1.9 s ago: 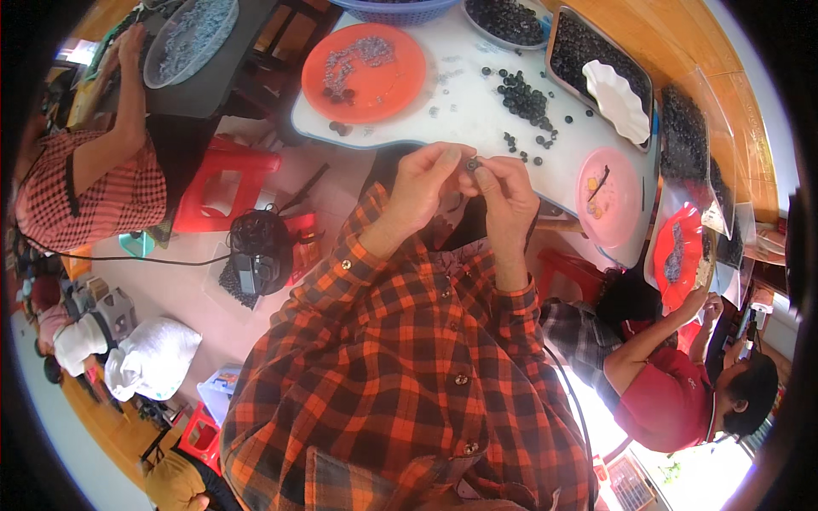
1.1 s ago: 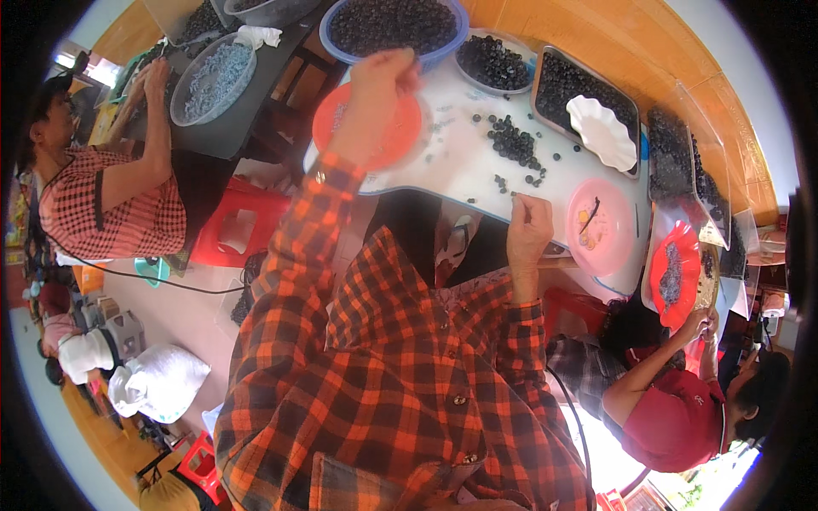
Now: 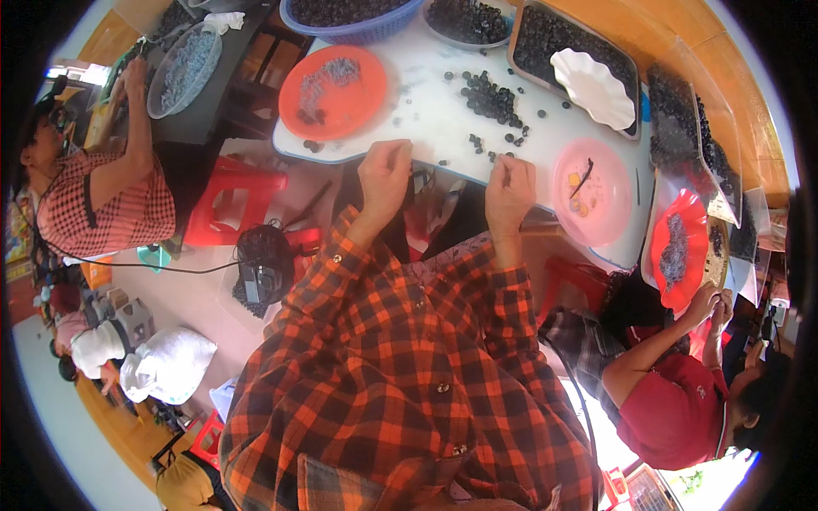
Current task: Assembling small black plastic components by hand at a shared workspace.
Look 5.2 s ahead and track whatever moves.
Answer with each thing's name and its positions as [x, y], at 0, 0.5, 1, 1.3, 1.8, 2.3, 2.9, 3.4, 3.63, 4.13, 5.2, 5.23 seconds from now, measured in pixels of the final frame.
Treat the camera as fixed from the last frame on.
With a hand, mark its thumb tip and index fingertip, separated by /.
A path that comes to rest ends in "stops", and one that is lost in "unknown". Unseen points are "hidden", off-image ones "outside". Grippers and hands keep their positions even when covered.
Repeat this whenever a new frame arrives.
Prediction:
small round black plastic cap: hidden hidden hidden hidden [471, 119] [431, 163] [425, 170] [415, 172] [407, 170] [410, 169] [420, 166] [420, 167]
left hand: [405, 146]/[403, 142] [439, 153]/[440, 146] [493, 137]/[501, 131] [508, 143]/[512, 138] [476, 126]/[473, 114] [419, 159]/[434, 158] [410, 166]/[429, 162] [404, 167]/[418, 164] [397, 165]/[412, 161] [398, 173]/[411, 158] [404, 166]/[420, 155] [404, 166]/[420, 156]
right hand: [502, 161]/[504, 158] [509, 168]/[509, 160] [521, 169]/[526, 161] [518, 168]/[525, 156] [512, 165]/[515, 149] [500, 164]/[501, 147] [512, 161]/[514, 151] [449, 133]/[450, 126] [430, 118]/[431, 111] [431, 124]/[433, 115] [441, 166]/[440, 160] [441, 167]/[440, 160]

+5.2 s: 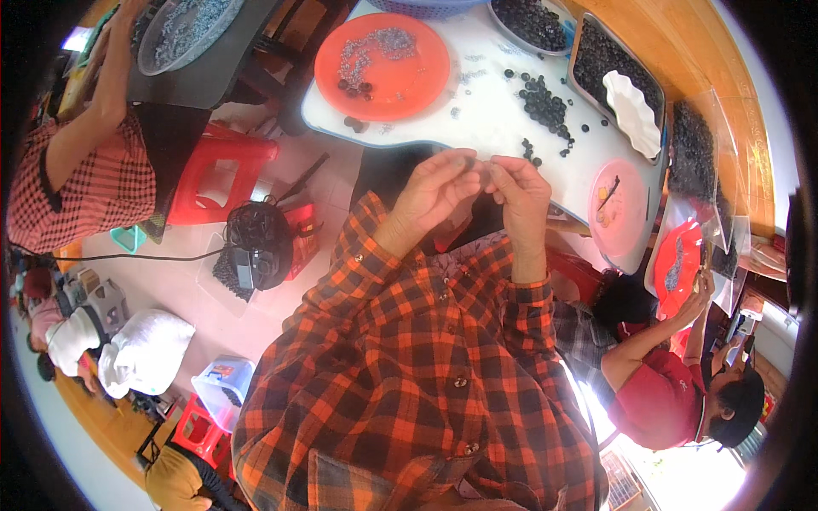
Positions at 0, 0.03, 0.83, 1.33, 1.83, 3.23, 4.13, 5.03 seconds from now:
small round black plastic cap: [470, 162] [471, 162] [468, 162] [476, 167] [480, 172] [486, 184] [483, 183] [488, 177]
left hand: [454, 160]/[470, 150] [454, 160]/[471, 151] [452, 156]/[472, 154] [460, 159]/[475, 158] [465, 163]/[482, 162] [477, 181]/[487, 175] [473, 178]/[486, 173] [477, 177]/[491, 166]
right hand: [496, 167]/[493, 159] [496, 168]/[493, 160] [495, 171]/[493, 166] [490, 175]/[491, 169] [493, 177]/[493, 172] [492, 188]/[495, 185] [506, 169]/[508, 160] [500, 174]/[502, 164]

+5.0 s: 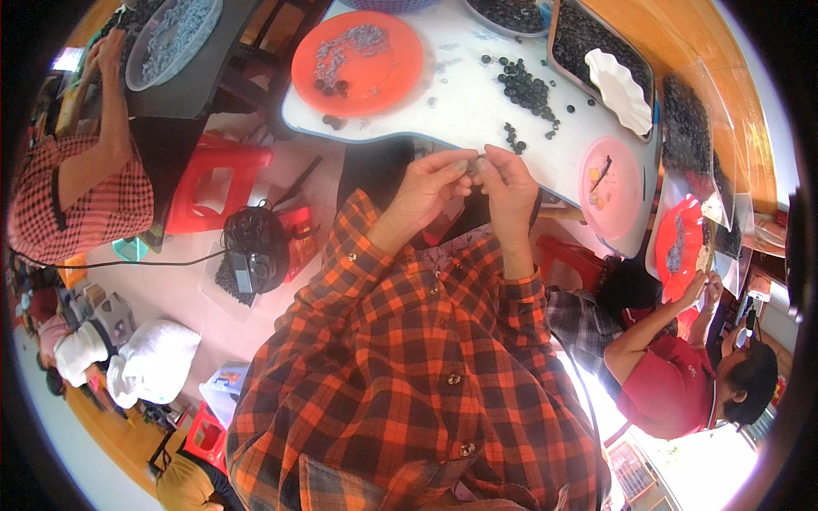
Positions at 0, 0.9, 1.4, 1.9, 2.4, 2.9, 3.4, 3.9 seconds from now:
small round black plastic cap: [472, 165] [472, 163] [471, 164] [471, 167] [465, 172] [460, 170] stops
left hand: [460, 165]/[473, 153] [459, 161]/[471, 154] [459, 163]/[471, 156] [460, 164]/[472, 158] [462, 168]/[471, 166] [459, 172]/[468, 170] [440, 159]/[461, 156] [443, 163]/[465, 159]
right hand: [483, 161]/[485, 151] [483, 170]/[482, 158] [477, 173]/[478, 163] [479, 173]/[480, 166] [470, 178]/[471, 173] [468, 182]/[466, 173] [479, 170]/[479, 156] [474, 169]/[473, 157]

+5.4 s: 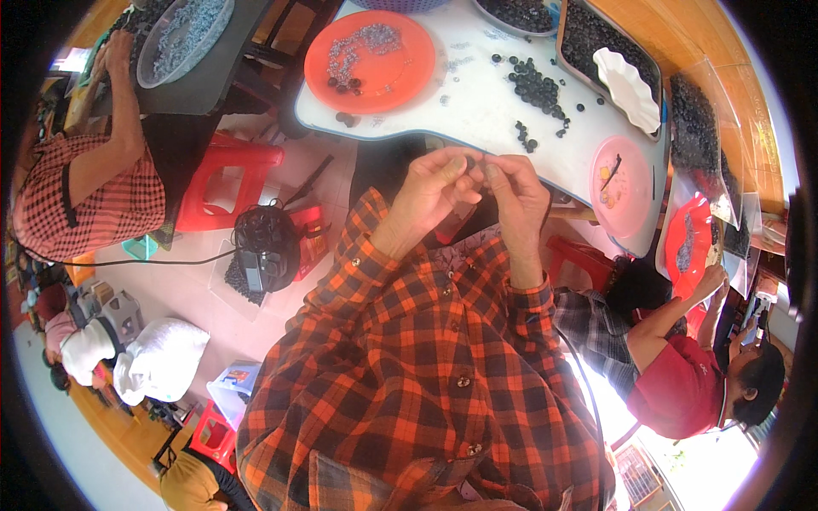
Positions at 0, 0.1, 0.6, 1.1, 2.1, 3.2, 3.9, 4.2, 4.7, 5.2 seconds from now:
left hand: [458, 155]/[479, 153] [458, 155]/[478, 153] [469, 164]/[480, 163] [464, 155]/[485, 162] [467, 158]/[482, 158] [476, 164]/[487, 160] [472, 163]/[486, 161] [455, 150]/[477, 147] [460, 156]/[479, 150] [471, 162]/[483, 152]

